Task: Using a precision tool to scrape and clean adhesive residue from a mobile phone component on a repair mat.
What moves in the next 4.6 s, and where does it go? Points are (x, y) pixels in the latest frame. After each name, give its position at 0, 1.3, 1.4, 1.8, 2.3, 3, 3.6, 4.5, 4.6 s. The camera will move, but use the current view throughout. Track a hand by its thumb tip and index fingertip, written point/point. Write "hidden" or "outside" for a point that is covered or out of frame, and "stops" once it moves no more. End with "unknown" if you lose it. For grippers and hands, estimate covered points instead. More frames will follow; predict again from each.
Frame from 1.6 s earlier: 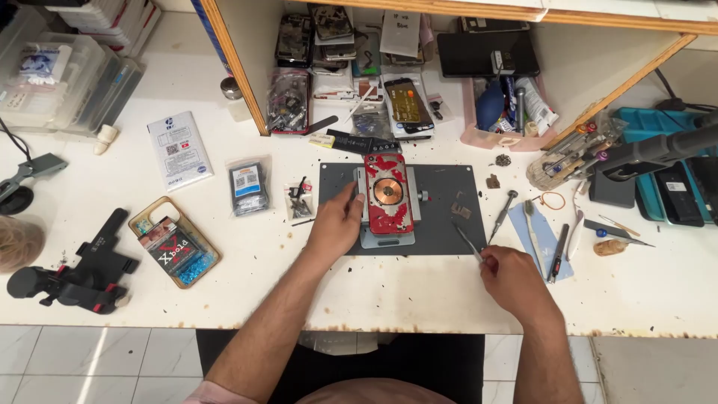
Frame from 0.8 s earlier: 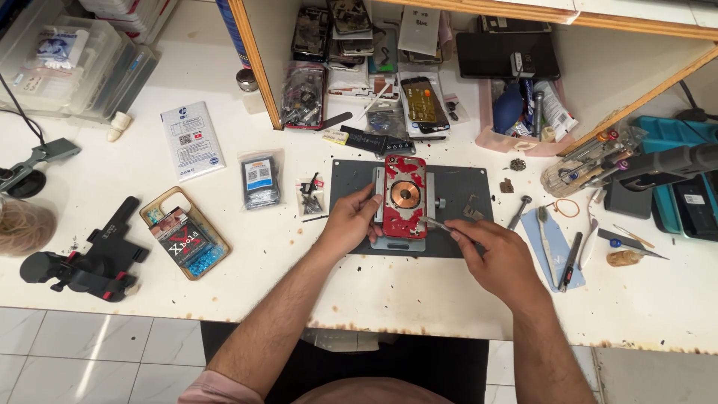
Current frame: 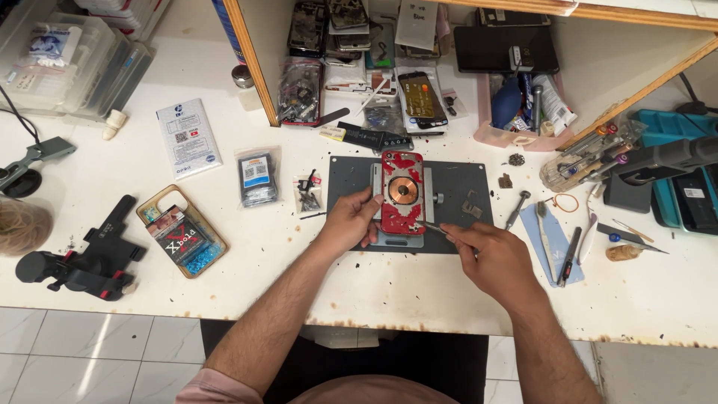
left hand: (378, 201)/(380, 193) (378, 200)/(378, 193) (378, 198)/(361, 177) (383, 196)/(380, 197) (371, 197)/(375, 194) (375, 195)/(374, 191) (378, 197)/(384, 195) (376, 197)/(378, 193) (377, 196)/(378, 191)

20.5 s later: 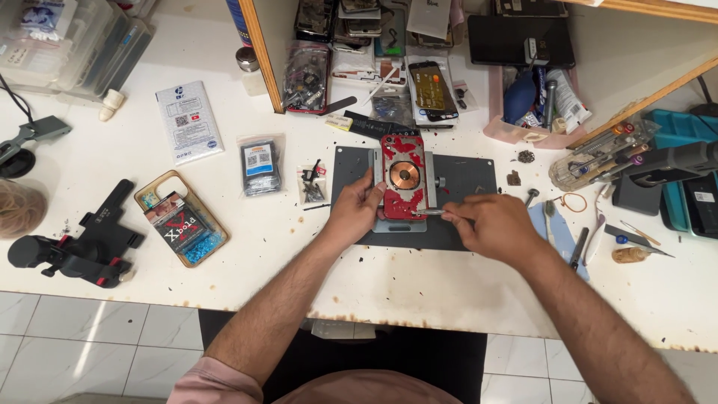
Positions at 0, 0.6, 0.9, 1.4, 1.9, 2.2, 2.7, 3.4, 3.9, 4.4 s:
metal scalpel scraping tool: (442, 211) (442, 214) (440, 210) (445, 210) (443, 215) (441, 214) (448, 214) (446, 222) stops
right hand: (450, 213)/(445, 207) (446, 217)/(445, 210) (447, 212)/(443, 207) (447, 213)/(444, 208) (444, 217)/(445, 210) (443, 217)/(447, 211) (451, 220)/(450, 212) (451, 228)/(451, 218) stops

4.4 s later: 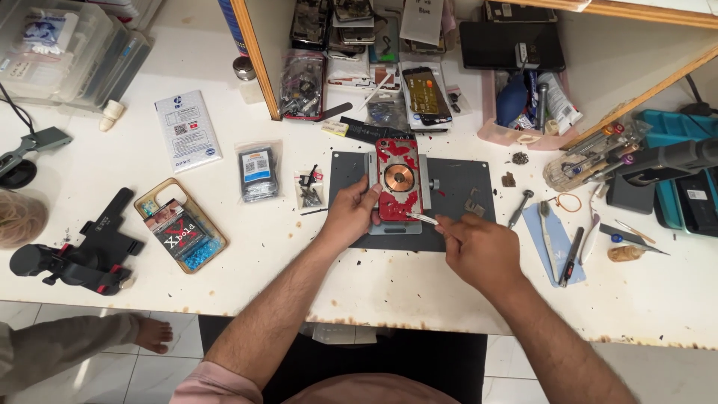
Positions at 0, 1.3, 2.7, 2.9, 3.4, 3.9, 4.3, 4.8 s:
metal scalpel scraping tool: (438, 223) (439, 219) (448, 212) (465, 189) (442, 186) (482, 230) (508, 247) (508, 247)
left hand: (379, 188)/(373, 182) (380, 190)/(374, 182) (379, 187)/(372, 181) (378, 183)/(368, 177) (375, 188)/(368, 176) (354, 176)/(356, 186) (357, 182)/(357, 176) (362, 182)/(361, 178)
right hand: (447, 226)/(444, 222) (444, 223)/(442, 218) (454, 217)/(453, 212) (457, 193)/(462, 193) (424, 185)/(426, 182) (482, 237)/(483, 227) (517, 204)/(522, 196) (541, 117)/(553, 113)

